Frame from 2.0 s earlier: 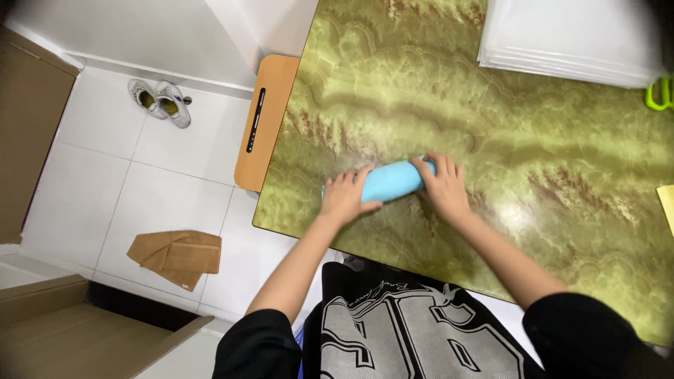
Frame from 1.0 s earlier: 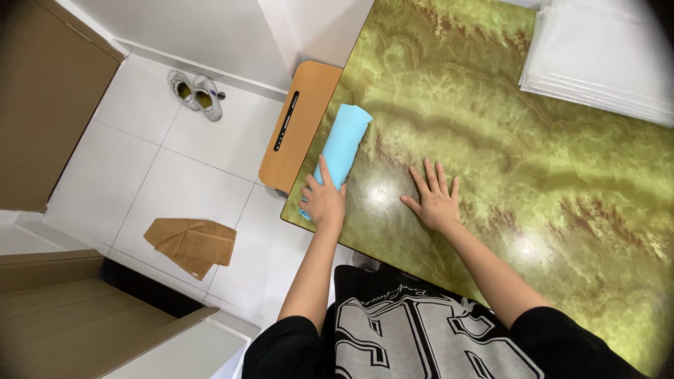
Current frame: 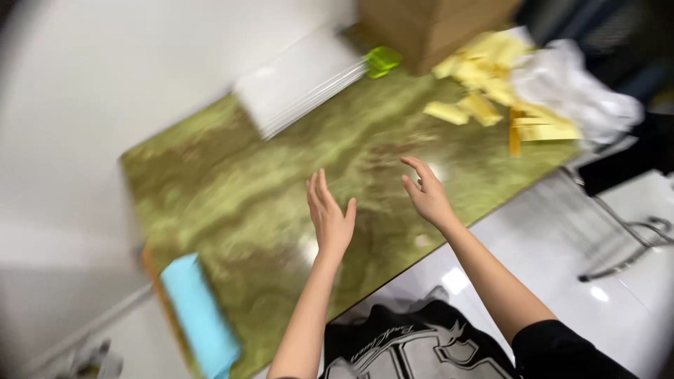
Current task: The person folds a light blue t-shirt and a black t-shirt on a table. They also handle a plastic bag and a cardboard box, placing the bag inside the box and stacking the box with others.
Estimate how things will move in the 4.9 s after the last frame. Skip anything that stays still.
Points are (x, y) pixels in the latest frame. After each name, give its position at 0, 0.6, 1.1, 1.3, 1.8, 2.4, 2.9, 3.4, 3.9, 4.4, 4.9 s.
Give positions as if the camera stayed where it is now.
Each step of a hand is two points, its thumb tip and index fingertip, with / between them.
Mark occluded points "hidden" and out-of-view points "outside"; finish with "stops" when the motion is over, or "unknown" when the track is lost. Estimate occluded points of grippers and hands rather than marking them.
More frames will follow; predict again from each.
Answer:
left hand: (352, 201)/(320, 170) outside outside outside outside outside outside outside outside outside outside
right hand: (404, 178)/(401, 159) outside outside outside outside outside outside unknown

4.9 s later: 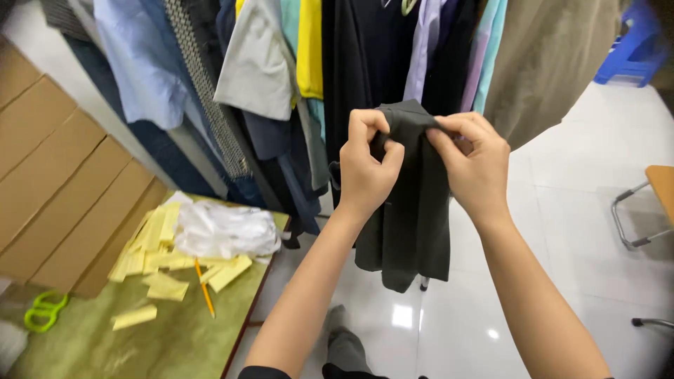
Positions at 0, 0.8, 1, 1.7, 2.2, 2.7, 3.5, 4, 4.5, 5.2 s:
black t-shirt with print: (409, 200) (384, 343) (380, 335) (365, 343) (368, 368) (380, 339) (396, 314) (386, 345) (373, 352) outside
left hand: (391, 140)/(382, 131) (349, 262)/(351, 251) (342, 261)/(335, 247) (364, 259)/(364, 253) (348, 286)/(345, 281) (334, 310)/(344, 294) (303, 319)/(306, 319) (281, 305)/(284, 313) (324, 305)/(322, 303) (350, 309)/(350, 298)
right hand: (430, 127)/(432, 119) (376, 229)/(367, 238) (378, 231)/(368, 233) (369, 262)/(374, 244) (362, 267)/(353, 264) (387, 271)/(378, 276) (425, 224)/(421, 226) (448, 267)/(446, 267) (415, 264)/(411, 271) (358, 308)/(355, 313)

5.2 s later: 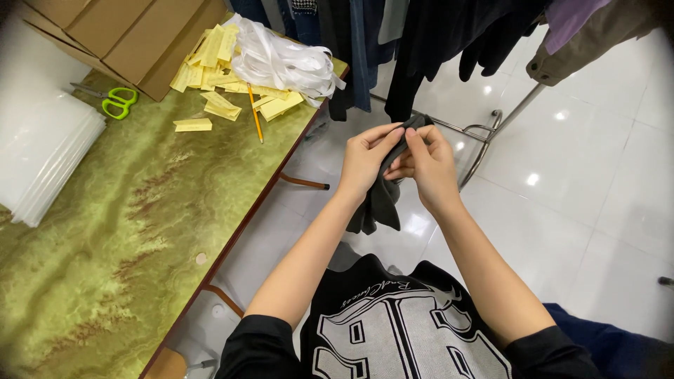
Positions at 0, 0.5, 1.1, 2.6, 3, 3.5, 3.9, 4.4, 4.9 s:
black t-shirt with print: (383, 189) (408, 167) (431, 148) (450, 151) (430, 153) (427, 139) (433, 131) (383, 152) (297, 190)
left hand: (403, 131)/(404, 124) (413, 114)/(414, 105) (409, 86)/(424, 70) (378, 161)/(380, 154) (360, 159)/(349, 171) (379, 165)/(376, 163) (379, 166)/(377, 169) (291, 197)/(292, 198) (224, 262)/(226, 266)
right hand: (412, 131)/(405, 138) (424, 101)/(441, 96) (447, 62)/(457, 55) (495, 61)/(510, 64) (480, 55)/(491, 61) (452, 44)/(468, 53) (459, 27)/(471, 34) (396, 50)/(406, 52) (271, 112)/(279, 97)

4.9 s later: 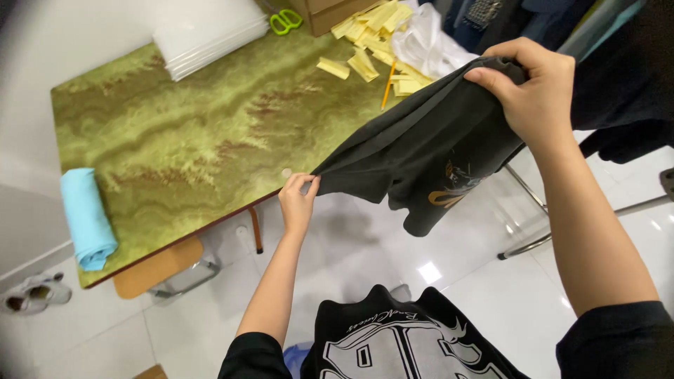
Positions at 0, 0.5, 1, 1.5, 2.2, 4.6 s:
black t-shirt with print: (427, 147) (347, 176) (332, 188) (348, 200) (341, 220) (362, 203)
left hand: (318, 178)/(317, 181) (296, 236)/(296, 233) (309, 251)/(302, 234) (311, 249)/(311, 237) (310, 251)/(275, 222) (259, 234)/(264, 232)
right hand: (468, 70)/(485, 60) (333, 102)/(346, 90) (307, 123)/(315, 111) (322, 155)/(332, 136) (337, 169)/(344, 148) (402, 102)/(424, 118)

